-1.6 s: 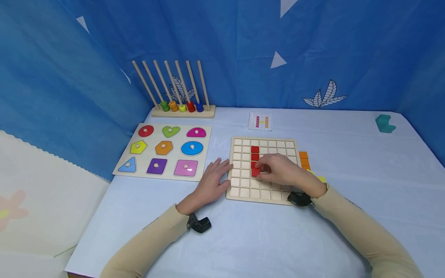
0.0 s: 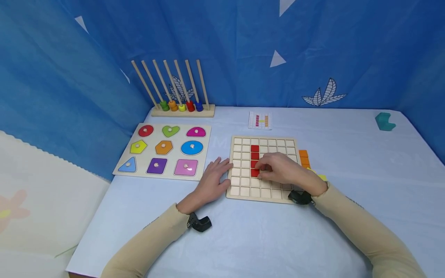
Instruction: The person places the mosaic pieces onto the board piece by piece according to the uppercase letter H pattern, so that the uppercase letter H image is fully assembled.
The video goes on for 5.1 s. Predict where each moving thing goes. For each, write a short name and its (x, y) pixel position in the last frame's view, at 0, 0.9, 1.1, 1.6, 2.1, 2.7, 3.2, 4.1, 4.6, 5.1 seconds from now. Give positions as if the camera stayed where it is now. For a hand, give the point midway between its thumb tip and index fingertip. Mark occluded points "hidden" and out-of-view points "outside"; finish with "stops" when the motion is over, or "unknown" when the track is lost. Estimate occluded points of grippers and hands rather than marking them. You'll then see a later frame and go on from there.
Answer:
red square mosaic tile: hidden (321, 191) (321, 191) (320, 191) (321, 192) (322, 190) (322, 187) (299, 178) (272, 179) (267, 179)
right hand: (258, 174) (315, 179) (320, 185) (320, 194) (323, 197) (324, 196) (325, 191) (302, 183) (275, 183) (269, 182)

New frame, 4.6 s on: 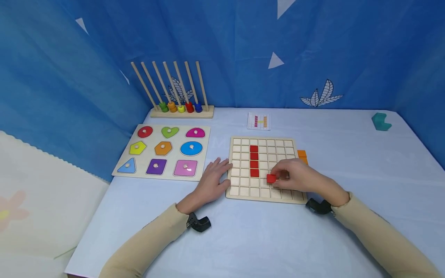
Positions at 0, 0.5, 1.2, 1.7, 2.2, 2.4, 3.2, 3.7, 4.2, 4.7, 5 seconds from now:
red square mosaic tile: (271, 179) (266, 178) (256, 178) (255, 180) stops
right hand: (274, 182) (268, 182) (257, 181) (256, 183) (257, 185) (256, 185) (256, 184) (259, 183) (291, 171) (307, 174) (309, 176)

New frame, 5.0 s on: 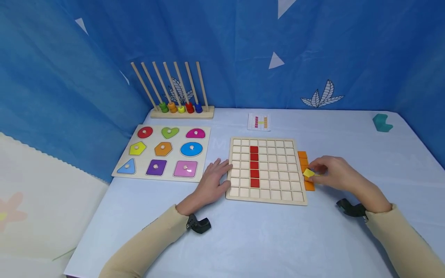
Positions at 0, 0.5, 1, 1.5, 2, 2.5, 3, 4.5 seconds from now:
yellow square mosaic tile: (309, 173) (309, 173) (309, 172) (309, 170) (299, 162) (278, 160) (267, 161) (264, 164)
right hand: (310, 177) (310, 177) (312, 176) (311, 174) (301, 166) (279, 163) (268, 164) (265, 166)

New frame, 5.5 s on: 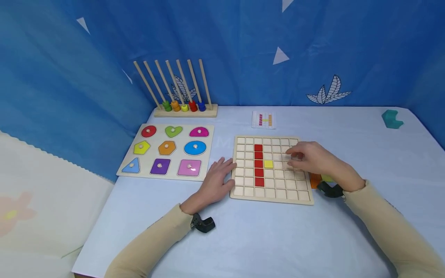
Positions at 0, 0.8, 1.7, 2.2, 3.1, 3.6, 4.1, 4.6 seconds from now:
yellow square mosaic tile: (327, 178) (327, 178) (325, 177) (326, 176) (302, 162) (287, 161) (282, 162) (280, 163)
right hand: (288, 161) (328, 180) (329, 182) (328, 180) (303, 166) (288, 165) (282, 165) (282, 165)

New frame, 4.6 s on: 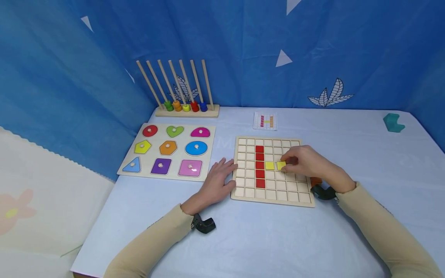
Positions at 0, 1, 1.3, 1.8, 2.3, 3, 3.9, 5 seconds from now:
right hand: (283, 167) (282, 167) (288, 163) (312, 157) (315, 155) (314, 155) (325, 152) (314, 152)

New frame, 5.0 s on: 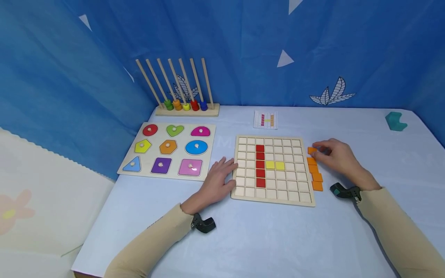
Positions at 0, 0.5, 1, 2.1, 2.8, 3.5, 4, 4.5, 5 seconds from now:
orange square mosaic tile: (312, 151) (313, 150) (313, 147) (290, 147) (288, 148) stops
right hand: (315, 151) (317, 153) (314, 150) (292, 149) (290, 150) (290, 150) (289, 149) (301, 151) (312, 159)

